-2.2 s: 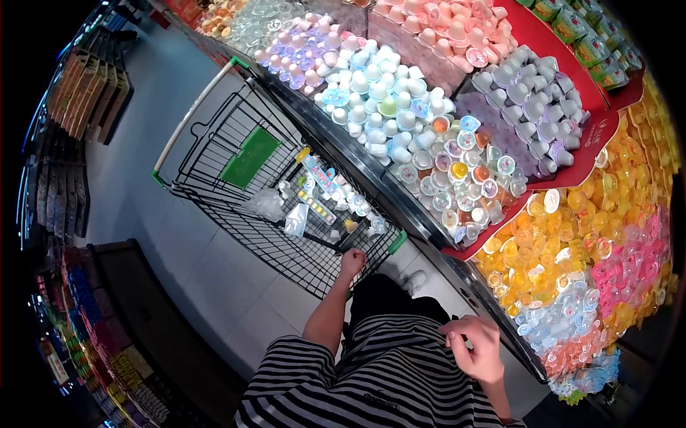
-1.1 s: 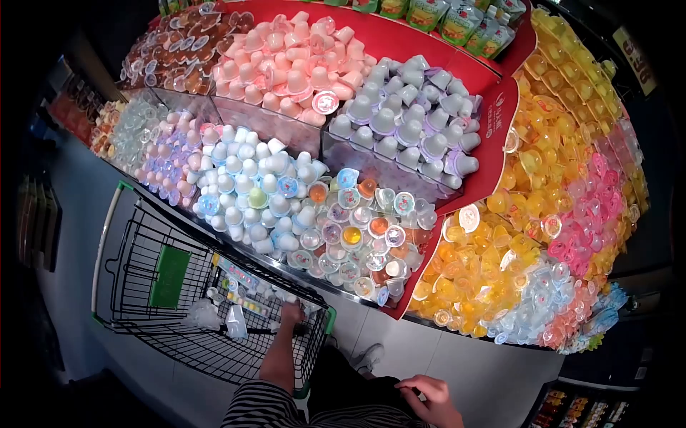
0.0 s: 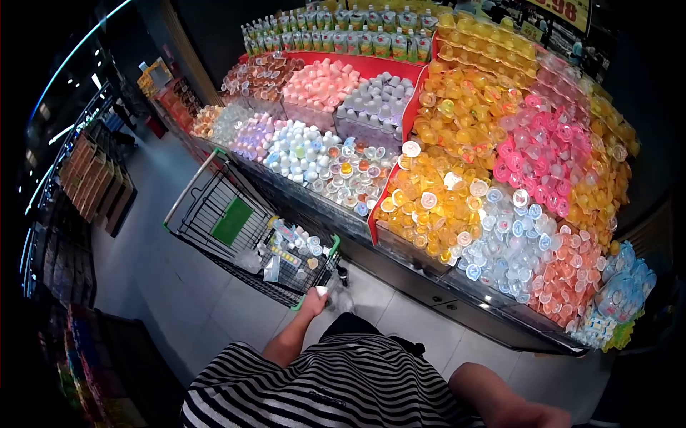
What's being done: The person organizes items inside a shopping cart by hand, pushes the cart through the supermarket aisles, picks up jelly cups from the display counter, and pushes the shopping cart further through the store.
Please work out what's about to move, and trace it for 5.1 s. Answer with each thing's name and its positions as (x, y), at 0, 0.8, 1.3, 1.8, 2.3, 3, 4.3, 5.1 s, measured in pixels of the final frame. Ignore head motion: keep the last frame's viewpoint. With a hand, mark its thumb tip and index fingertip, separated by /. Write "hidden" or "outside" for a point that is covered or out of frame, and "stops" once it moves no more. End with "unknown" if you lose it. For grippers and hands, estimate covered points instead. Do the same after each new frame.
white jelly cup with blue lid: (322, 291) (372, 313) (401, 326) (406, 334) (412, 335) (399, 332) (375, 326) (329, 256)
left hand: (328, 294)/(316, 292) (371, 322)/(365, 320) (397, 338)/(399, 321) (401, 345)/(398, 334) (402, 346)/(408, 329) (395, 342)/(394, 334) (372, 339)/(379, 324) (324, 259)/(330, 255)
right hand: outside (403, 327)/(406, 315) (400, 339)/(407, 320) (409, 338)/(412, 330) (407, 346)/(417, 326) (424, 323)/(430, 305) (378, 336)/(375, 313) (332, 273)/(330, 242)

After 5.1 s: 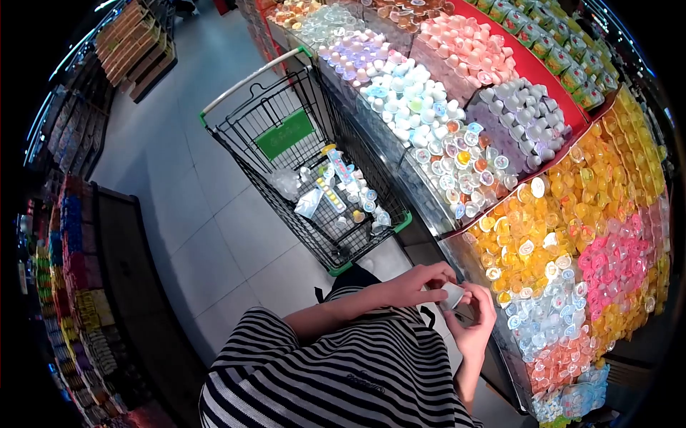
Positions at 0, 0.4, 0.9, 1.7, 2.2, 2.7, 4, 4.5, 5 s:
white jelly cup with blue lid: (451, 294) (438, 264) (433, 246) (443, 262) (448, 277) (455, 275) (521, 334) (463, 374) (391, 402)
left hand: (445, 294)/(448, 288) (431, 268)/(438, 256) (421, 255)/(433, 239) (430, 260)/(436, 255) (435, 266)/(446, 269) (438, 257)/(444, 270) (514, 332)/(511, 324) (461, 372)/(463, 360) (389, 404)/(388, 396)
right hand: (447, 314)/(465, 285) (436, 282)/(452, 251) (430, 260)/(444, 230) (430, 273)/(454, 242) (447, 285)/(469, 262) (459, 286)/(478, 266) (526, 345)/(529, 332) (460, 387)/(468, 373) (383, 413)/(392, 405)

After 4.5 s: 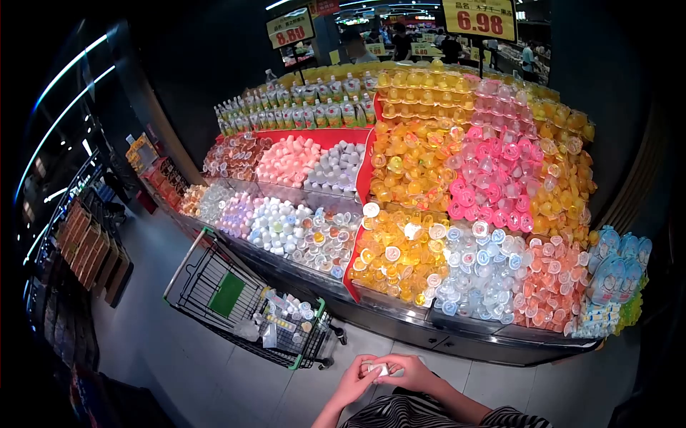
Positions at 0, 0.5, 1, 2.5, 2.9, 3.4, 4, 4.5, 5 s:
white jelly cup with blue lid: (379, 370) (348, 426) outside outside outside outside outside outside outside
left hand: (378, 370)/(376, 361) outside/(352, 426) outside outside outside outside outside outside outside
right hand: (381, 381)/(378, 366) outside/(345, 426) outside outside outside outside outside outside outside/(350, 426)

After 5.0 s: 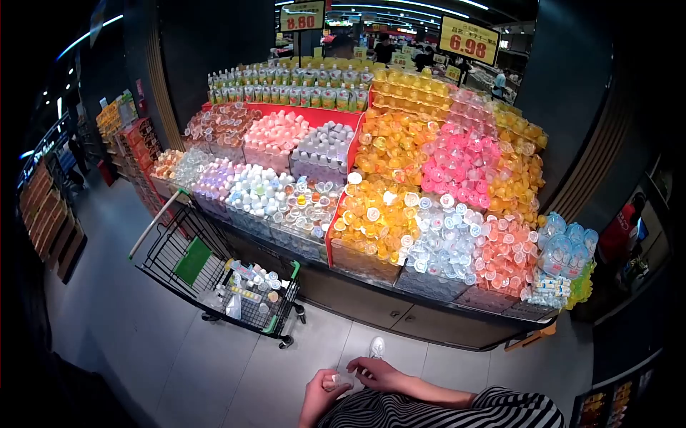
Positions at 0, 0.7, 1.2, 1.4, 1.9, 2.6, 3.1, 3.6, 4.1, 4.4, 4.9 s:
white jelly cup with blue lid: (340, 379) (367, 369) (287, 373) (291, 366) (391, 337) (298, 355) (421, 304) (301, 304) (439, 234) (446, 205) (267, 224)
left hand: (349, 386)/(337, 375) (331, 380)/(324, 372) (285, 368)/(285, 362) (296, 362)/(294, 356) (316, 355)/(319, 351) (300, 354)/(299, 352) (344, 345)/(345, 340) (298, 296)/(300, 296) (403, 257)/(388, 236) (398, 223)/(392, 219) (260, 218)/(267, 217)
right hand: (357, 379)/(349, 366) (360, 365)/(359, 364) (326, 374)/(319, 373) (342, 360)/(336, 363) (389, 326)/(384, 329) (344, 341)/(338, 337) (420, 298)/(417, 297) (370, 292)/(364, 287) (442, 225)/(435, 226) (448, 204)/(445, 200) (355, 217)/(352, 213)

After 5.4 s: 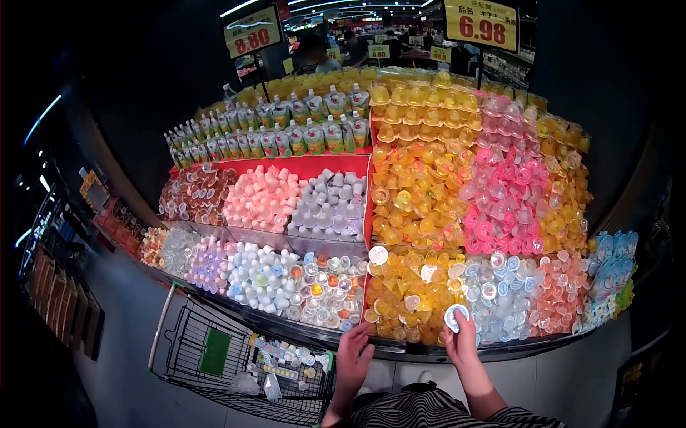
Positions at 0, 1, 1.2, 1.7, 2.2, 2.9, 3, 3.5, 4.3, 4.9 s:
white jelly cup with blue lid: (457, 318) (457, 322) (502, 304) (328, 353) (482, 311) (315, 348) (392, 329) (447, 315) (501, 302) (343, 344)
left hand: (375, 348)/(366, 327) (433, 340)/(414, 317) (434, 346)/(426, 331) (315, 346)/(324, 345) (406, 341)/(405, 332) (329, 343)/(320, 337) (391, 347)/(373, 326) (398, 338)/(400, 326) (437, 356)/(432, 333) (373, 336)/(360, 329)
right hand: (459, 312)/(455, 310) (460, 316)/(454, 308) (506, 299)/(502, 295) (443, 334)/(440, 323) (488, 303)/(483, 300) (427, 337)/(425, 320) (434, 327)/(428, 313) (454, 327)/(456, 305) (508, 296)/(502, 291) (452, 326)/(447, 310)

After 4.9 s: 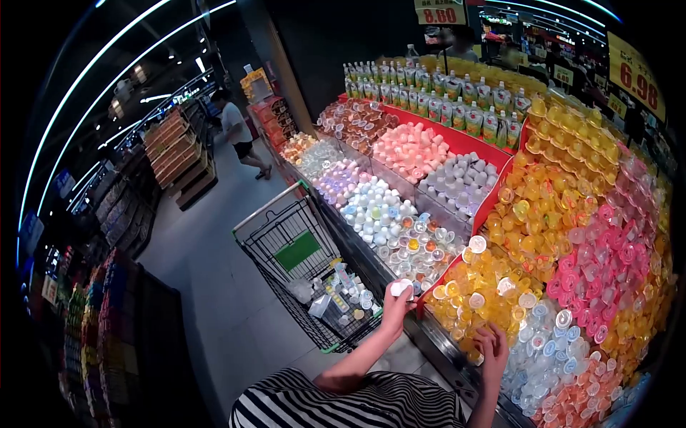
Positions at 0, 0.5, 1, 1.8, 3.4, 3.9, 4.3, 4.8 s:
shopping cart with green trim: (311, 273) (311, 273) (311, 273) (311, 273) hidden (271, 240) (246, 215) (225, 192)
white jelly cup with blue lid: (401, 288) (551, 358) (441, 347) (332, 329) hidden hidden hidden hidden
left hand: (427, 296)/(422, 286) (485, 363)/(489, 345) (439, 338)/(441, 333) (290, 396)/(285, 392) unknown
right hand: (488, 337)/(495, 322) (565, 351)/(559, 344) (455, 353)/(457, 341) (333, 333)/(333, 323) unknown

